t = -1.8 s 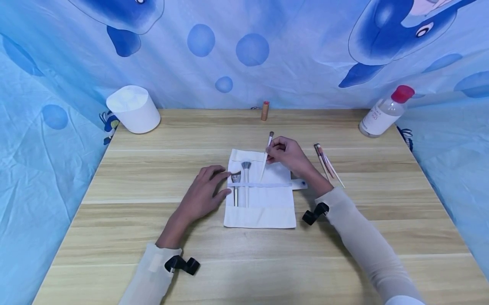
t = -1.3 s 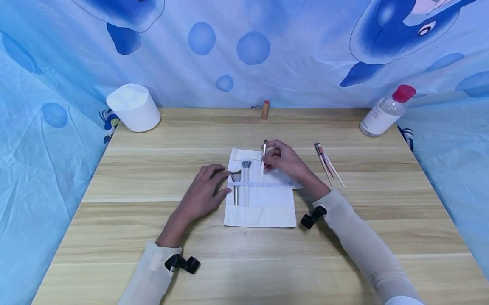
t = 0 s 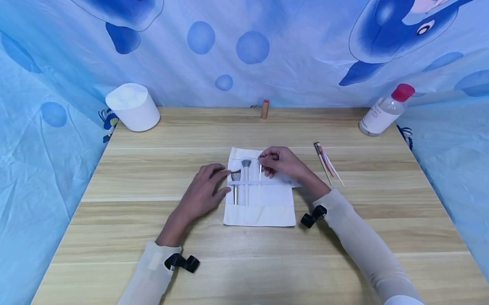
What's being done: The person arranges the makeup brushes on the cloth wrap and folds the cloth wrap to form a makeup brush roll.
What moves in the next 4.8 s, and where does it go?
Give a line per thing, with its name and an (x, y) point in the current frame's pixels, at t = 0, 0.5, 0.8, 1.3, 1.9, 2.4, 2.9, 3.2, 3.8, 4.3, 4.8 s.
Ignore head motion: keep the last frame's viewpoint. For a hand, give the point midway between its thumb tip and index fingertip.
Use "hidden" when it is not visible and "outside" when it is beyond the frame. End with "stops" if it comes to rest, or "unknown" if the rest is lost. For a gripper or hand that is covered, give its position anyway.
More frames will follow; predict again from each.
white eyeshadow brush with rounded dark tip: (260, 175) (259, 186) stops
thin makeup brush with long dark metal ferrule: (322, 163) (322, 163) (322, 163) (322, 163) (322, 163) (322, 161) (322, 160) (318, 156) (312, 155) (312, 141) (300, 141)
right hand: (256, 161) (255, 171) (255, 172) (267, 159) (316, 152) (317, 156) (317, 155) (315, 156) (307, 148) (308, 128) (298, 131)

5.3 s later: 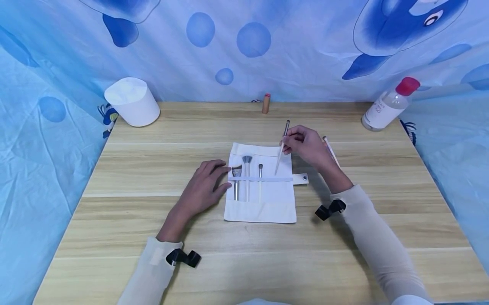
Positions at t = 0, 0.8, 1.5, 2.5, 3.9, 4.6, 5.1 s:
thin makeup brush with long dark metal ferrule: (282, 147) (270, 164) (272, 167) (273, 181) (271, 185) stops
right hand: (281, 138) (266, 151) (266, 152) (273, 169) (329, 150) (320, 155) (316, 155)

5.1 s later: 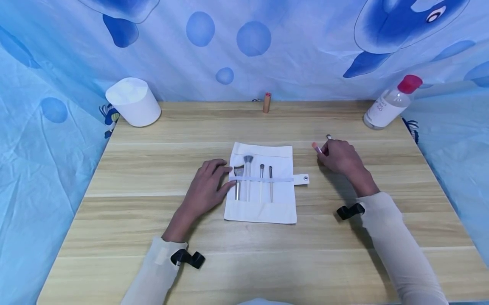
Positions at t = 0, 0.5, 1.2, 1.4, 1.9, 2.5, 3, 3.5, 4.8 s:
pink makeup brush: (322, 154) (319, 143) (299, 145) (291, 151) (283, 157) (280, 168) (280, 177) (280, 180) (280, 186)
right hand: (317, 154) (316, 138) (298, 137) (290, 142) (279, 151) (277, 162) (279, 171) (278, 169) (309, 145)

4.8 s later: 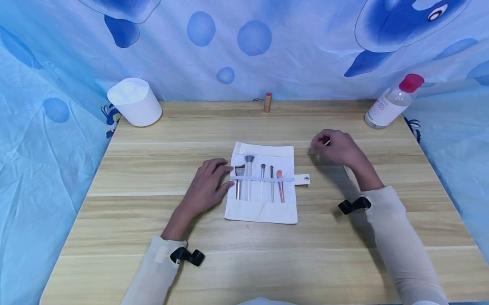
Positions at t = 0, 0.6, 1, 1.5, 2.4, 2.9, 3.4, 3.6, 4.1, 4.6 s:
long slim white makeup brush: hidden (340, 157) (339, 156) (329, 154) (298, 142) (290, 148) (289, 156) (289, 159) (291, 158) (289, 165)
right hand: (310, 144) (332, 145) (331, 149) (322, 145) (295, 130) (288, 138) (286, 148) (287, 150) (288, 144) (288, 149)

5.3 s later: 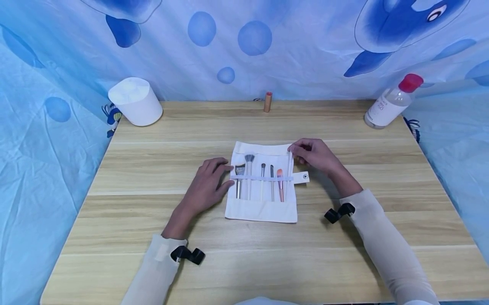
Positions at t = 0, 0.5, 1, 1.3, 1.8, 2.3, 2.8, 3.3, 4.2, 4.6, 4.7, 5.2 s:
white cloth brush wrap: (262, 182) (262, 182) (262, 182) (262, 182) (262, 182) (263, 182) (269, 175) (266, 164) stops
white eyeshadow brush with rounded dark tip: (262, 182) (262, 182) (262, 182) (262, 182) (262, 182) (263, 181) (269, 175) (268, 166) (266, 169) stops
thin makeup brush with long dark metal ferrule: (272, 184) (272, 184) (272, 184) (272, 184) (272, 184) (273, 183) (277, 173) (272, 159) (266, 161) stops
pink makeup brush: (280, 186) (280, 186) (280, 186) (280, 186) (280, 186) (282, 186) (285, 171) (276, 153) (267, 154) stops
long slim white makeup brush: (289, 170) (286, 182) (288, 184) (288, 184) (288, 184) (289, 184) (289, 166) (275, 148) (263, 148) stops
fluffy gray-bristled powder brush: (249, 176) (249, 176) (249, 176) (249, 176) (249, 176) (250, 176) (253, 177) (259, 177) (262, 182) stops
wide flat brush with silver handle: (239, 181) (239, 181) (239, 181) (239, 181) (239, 181) (239, 182) (247, 186) (261, 186) (269, 191) (270, 191) (270, 190) hidden
right hand: (287, 149) (284, 163) (287, 155) (272, 172) (231, 209) (226, 217) (248, 221) (282, 209) (296, 196) (296, 195) (297, 192) (296, 184)

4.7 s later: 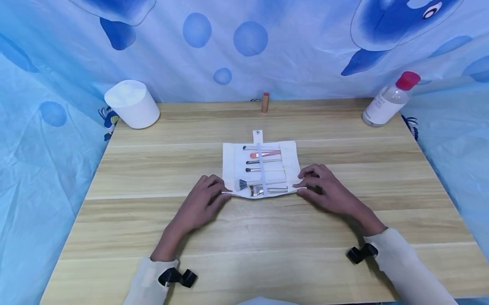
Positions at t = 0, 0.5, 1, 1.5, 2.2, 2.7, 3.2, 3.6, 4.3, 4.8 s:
left hand: (224, 197) (222, 189) (225, 185) (233, 191) (227, 191) (225, 183) (225, 180) (226, 185) (225, 180) (222, 181)
right hand: (295, 193) (294, 184) (293, 183) (290, 185) (292, 188) (293, 182) (292, 178) (291, 181) (291, 179) (289, 173)

